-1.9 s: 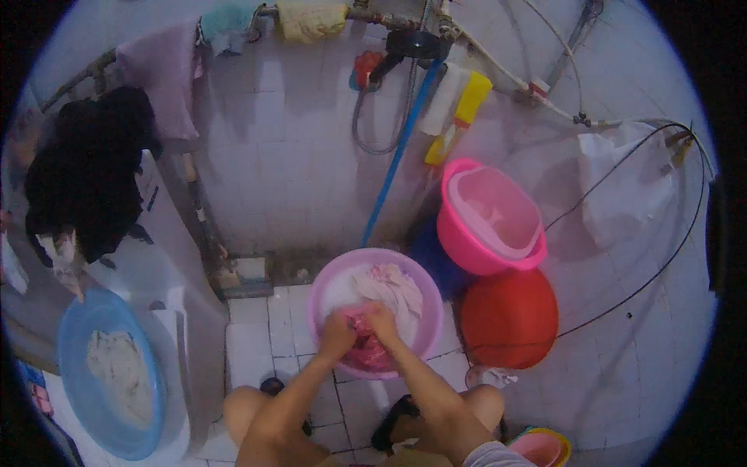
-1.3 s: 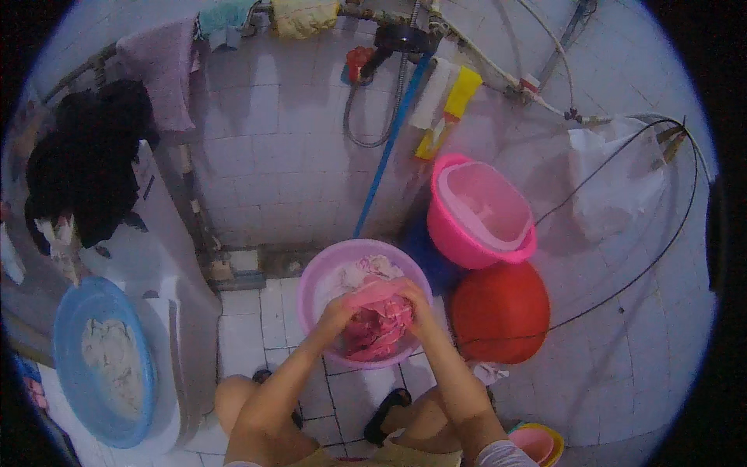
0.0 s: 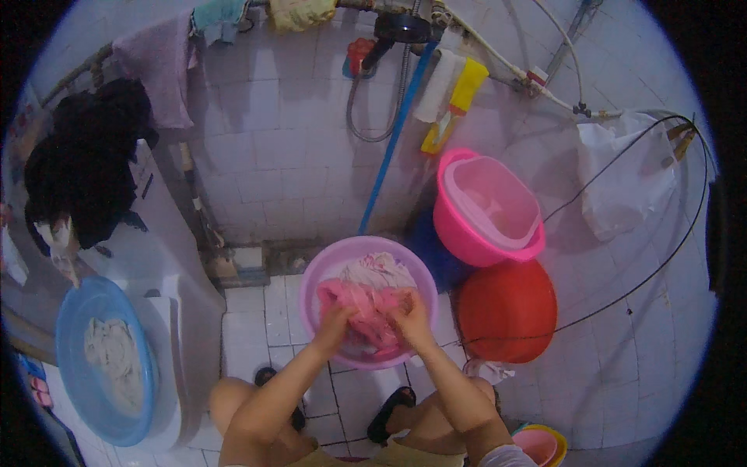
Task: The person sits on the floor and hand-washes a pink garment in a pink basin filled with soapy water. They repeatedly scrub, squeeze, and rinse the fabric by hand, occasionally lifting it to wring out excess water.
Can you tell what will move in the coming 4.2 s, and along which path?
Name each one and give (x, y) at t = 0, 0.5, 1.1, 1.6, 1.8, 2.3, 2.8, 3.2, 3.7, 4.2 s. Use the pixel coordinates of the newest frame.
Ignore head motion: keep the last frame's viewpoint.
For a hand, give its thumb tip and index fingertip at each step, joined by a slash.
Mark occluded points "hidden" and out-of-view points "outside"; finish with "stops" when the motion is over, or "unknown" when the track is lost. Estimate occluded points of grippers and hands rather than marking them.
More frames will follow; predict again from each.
pink striped garment: (369, 313) (375, 313) (384, 314) (379, 308) (381, 312) (388, 310) (375, 314) (374, 313) (377, 318) (363, 318)
left hand: (353, 310)/(359, 301) (355, 308)/(367, 297) (362, 319)/(377, 314) (355, 304)/(372, 293) (353, 301)/(373, 292) (343, 300)/(361, 290) (343, 302)/(358, 291) (343, 300)/(347, 293) (353, 332)/(352, 318) (334, 293)/(343, 290)
right hand: (387, 309)/(393, 294) (422, 284)/(424, 274) (435, 275)/(433, 263) (392, 301)/(400, 277) (400, 297)/(396, 289) (433, 273)/(430, 266) (384, 316)/(383, 293) (415, 286)/(415, 277) (412, 298)/(416, 289) (384, 329)/(398, 311)

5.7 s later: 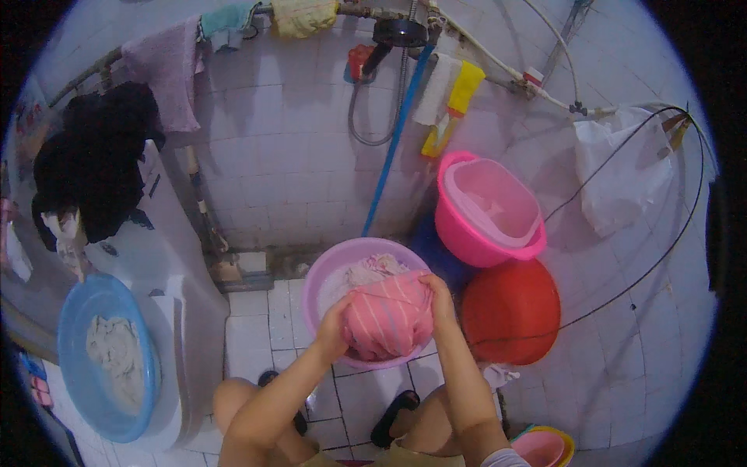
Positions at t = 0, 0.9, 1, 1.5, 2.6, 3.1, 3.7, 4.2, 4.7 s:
pink striped garment: (386, 315) (370, 324) (367, 325) (366, 347) (375, 336) (372, 340) (365, 345) (361, 339) (358, 341)
left hand: (351, 293)/(368, 291) (353, 313)/(343, 304) (352, 313)/(343, 305) (345, 312)/(335, 310) (364, 296)/(366, 298) (369, 299)/(380, 303) (363, 295)/(375, 298) (346, 302)/(336, 298) (335, 309)/(333, 310)
right hand: (425, 277)/(419, 276) (364, 302)/(374, 289) (358, 304)/(367, 289) (347, 306)/(358, 298) (377, 291)/(381, 291) (368, 291)/(371, 293) (357, 304)/(362, 305) (356, 295)/(362, 291) (341, 298)/(344, 293)

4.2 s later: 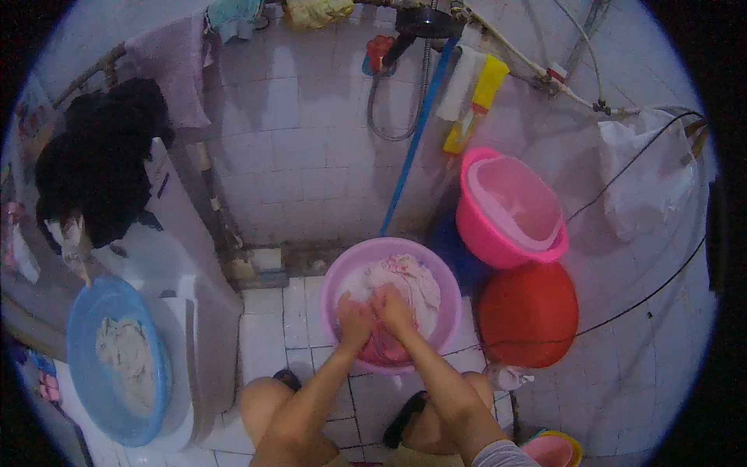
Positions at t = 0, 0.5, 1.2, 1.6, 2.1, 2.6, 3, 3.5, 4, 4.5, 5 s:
pink striped garment: (379, 341) (375, 342) (394, 338) (383, 349) (391, 338) (395, 338) (384, 352) (385, 334) (384, 345) (389, 337) (397, 341)
left hand: (365, 304)/(355, 299) (353, 309)/(351, 309) (389, 295)/(403, 298) (378, 294)/(388, 298) (384, 297)/(389, 298) (390, 307)/(396, 309) (382, 300)/(388, 298) (370, 297)/(376, 297) (369, 311)/(352, 303) (376, 302)/(373, 299) (394, 298)/(403, 300)
right hand: (375, 297)/(382, 291) (360, 299)/(363, 294) (391, 287)/(397, 285) (375, 318)/(382, 314) (402, 296)/(407, 299) (406, 282)/(407, 288) (379, 318)/(382, 313) (399, 283)/(403, 288) (375, 311)/(380, 301) (383, 293)/(388, 292) (399, 284)/(405, 284)

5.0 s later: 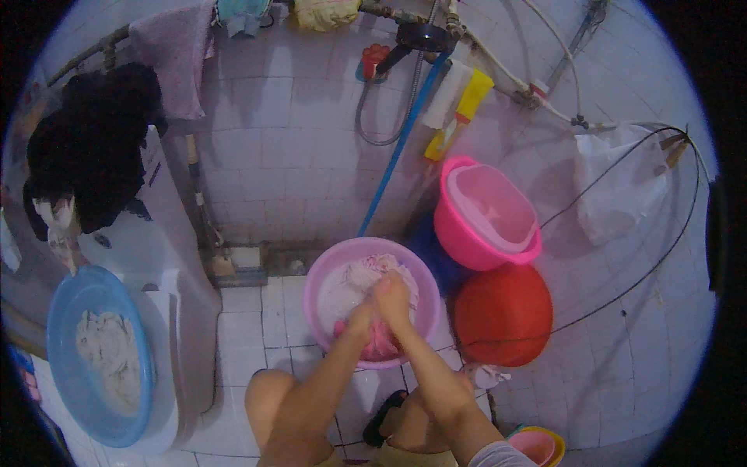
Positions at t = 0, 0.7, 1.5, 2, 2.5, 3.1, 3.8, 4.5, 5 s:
pink striped garment: (376, 337) (376, 335) (373, 335) (376, 337) (360, 338) (357, 337) (374, 337) (377, 335) (367, 341)
left hand: (372, 296)/(380, 299) (374, 310)/(375, 314) (365, 297)/(368, 301) (375, 301)/(377, 305) (349, 300)/(336, 295) (336, 303)/(335, 300) (370, 304)/(380, 309) (377, 303)/(385, 307) (367, 299)/(371, 301)
right hand: (378, 281)/(383, 282) (386, 282)/(389, 284) (383, 291)/(388, 294) (384, 281)/(389, 284) (356, 303)/(360, 295) (355, 293)/(357, 293) (388, 287)/(391, 288) (394, 281)/(395, 284) (375, 295)/(378, 299)

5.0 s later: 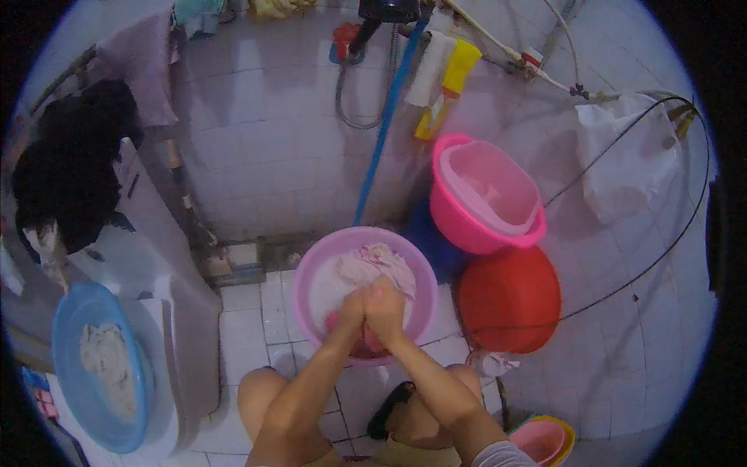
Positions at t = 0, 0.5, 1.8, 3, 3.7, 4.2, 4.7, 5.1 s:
pink striped garment: (365, 336) (358, 333) (371, 312) (400, 307) (381, 301) (400, 302) (356, 314) (354, 328)
left hand: (366, 291)/(371, 293) (352, 282)/(358, 283) (352, 278)/(366, 283) (387, 309)/(382, 290) (369, 290)/(358, 278) (382, 299)/(370, 281) (335, 296)/(327, 290) (344, 304)/(330, 286)
right hand: (369, 289)/(374, 292) (359, 301)/(362, 303) (380, 300)/(372, 295) (428, 280)/(414, 273) (406, 290)/(412, 278) (433, 272)/(440, 257) (360, 297)/(366, 265) (349, 304)/(347, 287)

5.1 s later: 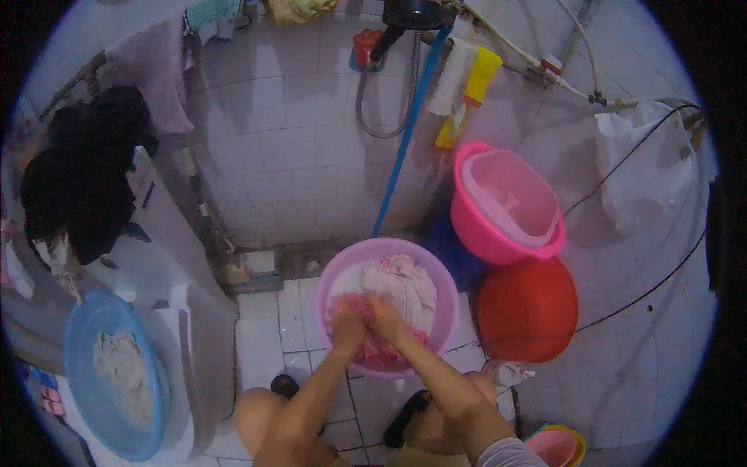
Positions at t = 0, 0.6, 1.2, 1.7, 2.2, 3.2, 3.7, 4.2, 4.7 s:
pink striped garment: (371, 339) (376, 332) (388, 345) (384, 349) (375, 330) (375, 346) (378, 331) (388, 352) (379, 343)
left hand: (361, 314)/(347, 296) (351, 292)/(354, 289) (378, 300)/(387, 301) (378, 303)/(390, 305) (360, 288)/(370, 291) (363, 316)/(354, 317) (364, 308)/(363, 302) (386, 298)/(397, 302) (383, 299)/(381, 300)
right hand: (366, 314)/(364, 297) (386, 304)/(379, 296) (381, 291)/(391, 285) (372, 311)/(382, 305) (374, 314)/(383, 312) (370, 310)/(369, 302) (390, 295)/(390, 291) (375, 309)/(379, 303) (375, 322)/(381, 317)

